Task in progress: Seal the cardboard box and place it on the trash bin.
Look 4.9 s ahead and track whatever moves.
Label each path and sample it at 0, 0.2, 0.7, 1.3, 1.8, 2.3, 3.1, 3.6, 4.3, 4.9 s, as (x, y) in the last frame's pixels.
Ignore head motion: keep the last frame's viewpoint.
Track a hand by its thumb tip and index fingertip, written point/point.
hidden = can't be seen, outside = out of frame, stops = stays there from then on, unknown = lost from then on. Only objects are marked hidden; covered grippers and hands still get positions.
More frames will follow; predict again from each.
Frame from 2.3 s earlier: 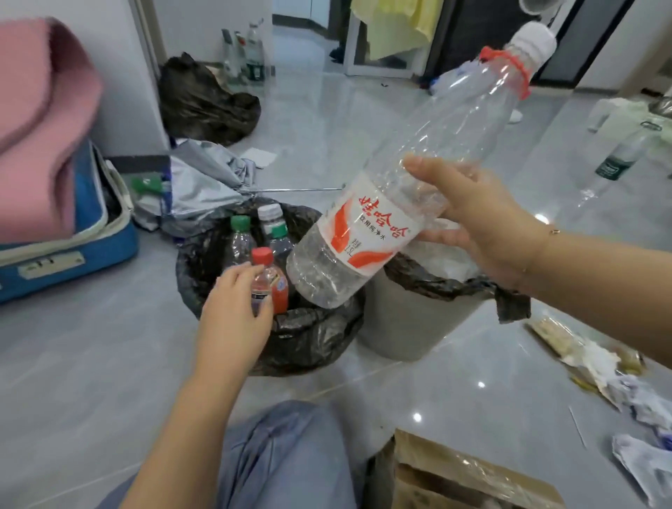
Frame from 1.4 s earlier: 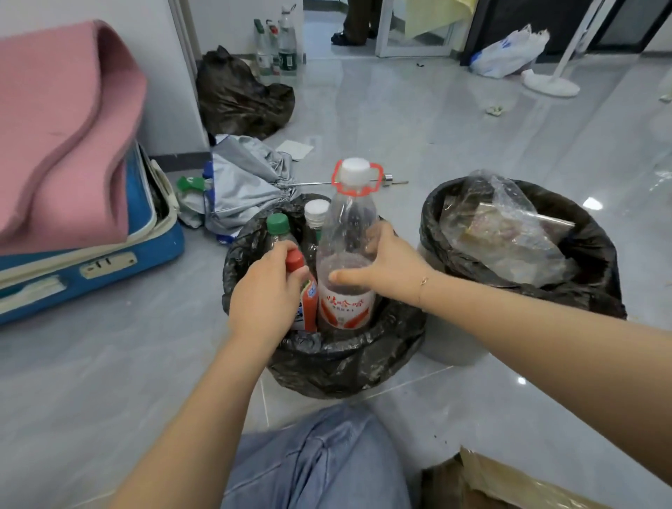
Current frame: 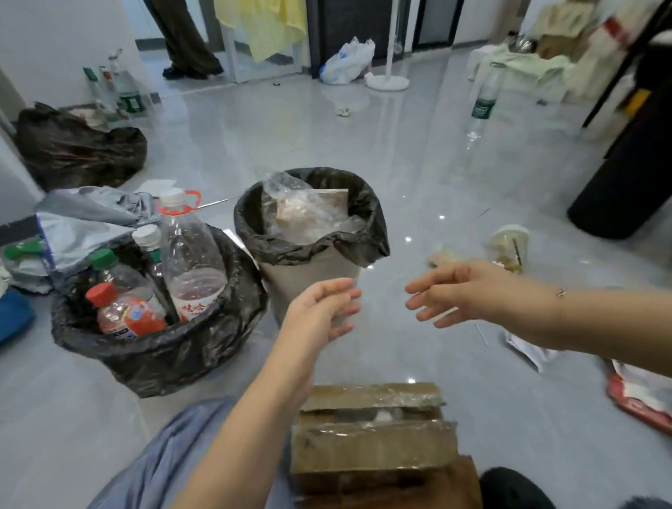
torn white printed paper: (530, 349) (530, 349) (530, 349) (529, 335) (536, 336) (568, 331) (541, 346) (533, 335) (498, 317) (502, 316)
cotton swab: (482, 334) (482, 334) (482, 334) (482, 334) (485, 342) (493, 336) (510, 323) (516, 332) (482, 320) (485, 318)
left hand: (346, 295)/(352, 282) (413, 303)/(421, 292) (484, 317)/(494, 310) (481, 324)/(473, 329) (474, 326)/(472, 328) (490, 334)/(489, 332) (508, 321)/(517, 334) (521, 334)/(524, 341) (483, 320)/(489, 326) (485, 318)/(495, 324)
right hand: (418, 297)/(408, 294) (486, 321)/(472, 313) (551, 357)/(538, 345) (532, 356)/(526, 337) (550, 359)/(537, 346) (571, 350)/(567, 333) (555, 355)/(549, 343) (547, 346)/(541, 346) (534, 336)/(558, 341) (548, 347)/(558, 352)

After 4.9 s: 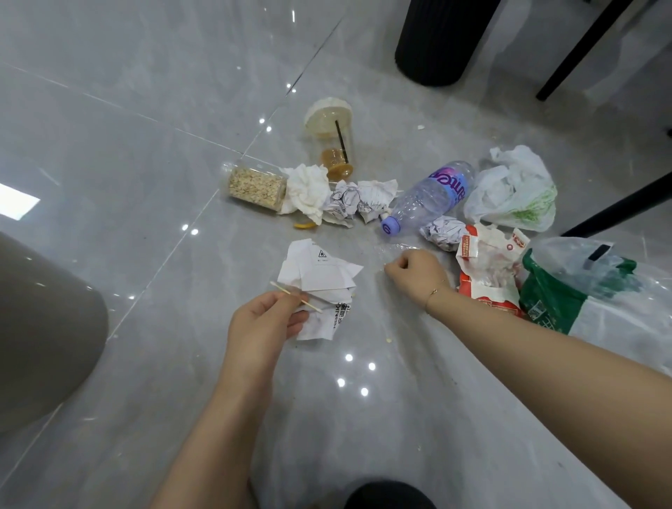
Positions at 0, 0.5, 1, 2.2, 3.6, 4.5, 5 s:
torn white printed paper: (318, 285) (318, 286) (311, 288) (235, 269) outside outside outside
cotton swab: (296, 296) (296, 296) (288, 301) (201, 301) hidden hidden hidden
clear plastic film scrap: (399, 252) (385, 253) (391, 276) (320, 298) outside outside hidden
left hand: (299, 293)/(311, 302) (297, 294)/(311, 304) (288, 298)/(299, 304) (201, 291)/(216, 299) outside outside unknown
right hand: (394, 267)/(404, 276) (380, 264)/(383, 271) (393, 287)/(397, 289) (344, 291)/(343, 293) outside outside outside

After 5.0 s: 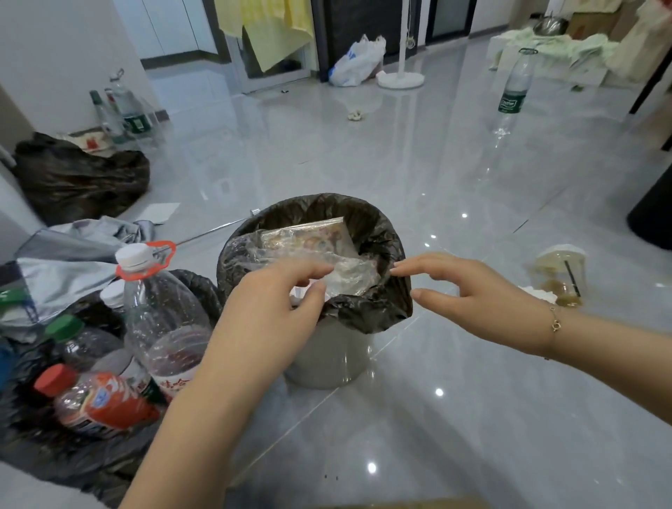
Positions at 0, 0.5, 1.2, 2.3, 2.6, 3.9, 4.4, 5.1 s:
small clear jar of oats: (500, 293) (500, 293) (514, 295) (494, 318) (499, 351) outside (69, 410) (109, 417)
lidded plastic cup with black straw: (562, 275) (562, 275) (562, 275) (571, 270) (556, 294) (121, 345) (147, 357) (138, 361)
left hand: (323, 278)/(342, 263) (535, 340)/(558, 325) (500, 297)/(518, 273) (516, 331)/(489, 304) (497, 315)/(512, 341) (15, 385)/outside (92, 404)/(77, 331) (105, 389)/(71, 348)
right hand: (410, 288)/(386, 273) (567, 336)/(548, 328) (600, 310)/(605, 295) (552, 285)/(571, 274) (534, 318)/(541, 293) (89, 410)/(141, 327) (147, 382)/(184, 362) (149, 365)/(144, 299)

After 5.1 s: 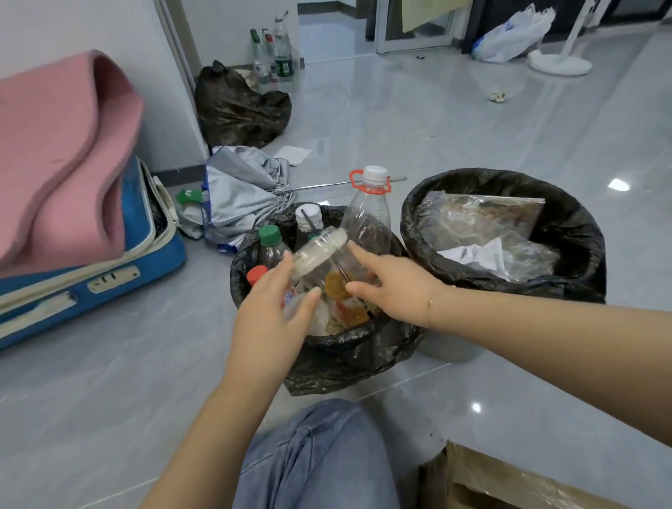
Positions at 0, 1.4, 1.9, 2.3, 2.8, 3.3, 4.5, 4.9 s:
small clear jar of oats: (308, 313) hidden hidden hidden hidden hidden (364, 324) (364, 324)
lidded plastic cup with black straw: (333, 276) hidden hidden hidden hidden hidden (403, 274) (403, 274)
crumpled white tissue: outside outside outside outside outside outside (646, 262) (531, 230)
crumpled paper ball: outside outside outside outside outside outside outside (576, 224)
left hand: (317, 289)/(292, 248) outside outside outside outside outside (630, 265)/(645, 245) (511, 232)/(527, 213)
right hand: (345, 282)/(346, 225) outside outside outside outside outside outside (598, 222)/(601, 217)

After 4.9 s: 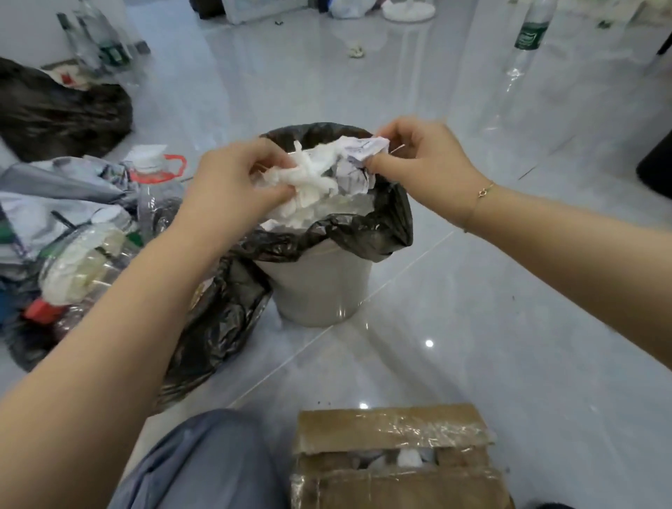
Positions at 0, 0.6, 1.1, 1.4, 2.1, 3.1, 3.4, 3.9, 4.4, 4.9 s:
crumpled white tissue: (304, 180) (295, 223) (287, 219) stops
crumpled paper ball: (357, 163) (336, 213) (346, 214) stops
crumpled white paper scrap: (600, 279) (600, 279) (600, 279) (600, 279) (600, 279) (600, 279) (600, 279) (614, 277) (585, 278) (553, 265)
small clear tube with white cap: (538, 256) (538, 256) (538, 256) (538, 256) (538, 256) (548, 259) (551, 260) (614, 254) (580, 268) (533, 248)
small white wad: (608, 300) (608, 300) (608, 300) (608, 300) (608, 300) (608, 300) (608, 300) (608, 300) (599, 298) (571, 299)
left hand: (290, 187)/(296, 164) (309, 227)/(318, 225) (309, 281)/(310, 284) (325, 246)/(328, 243) (365, 240)/(366, 198) (555, 270)/(560, 254) (539, 260)/(542, 248) (628, 282)/(603, 253) (583, 285)/(571, 273) (562, 263)/(545, 268)
right hand: (363, 157)/(370, 151) (343, 208)/(388, 223) (383, 249)/(379, 254) (380, 265)/(380, 269) (421, 283)/(411, 250) (636, 324)/(631, 306) (630, 312)/(623, 297) (660, 319)/(638, 310) (611, 312)/(609, 300) (577, 292)/(577, 296)

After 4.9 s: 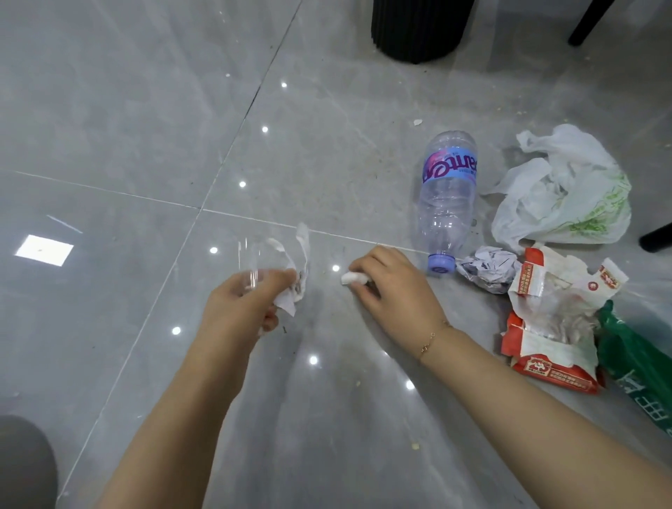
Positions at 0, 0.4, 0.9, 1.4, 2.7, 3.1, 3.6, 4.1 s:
crumpled white paper scrap: (294, 273) (251, 329) outside hidden hidden hidden hidden hidden
small clear tube with white cap: (250, 268) (204, 349) hidden hidden hidden hidden hidden hidden
small white wad: (354, 278) (333, 338) outside hidden hidden hidden hidden hidden
left hand: (296, 273)/(289, 280) (245, 332)/(244, 338) outside unknown
right hand: (350, 277)/(354, 278) (325, 349)/(319, 340) outside unknown

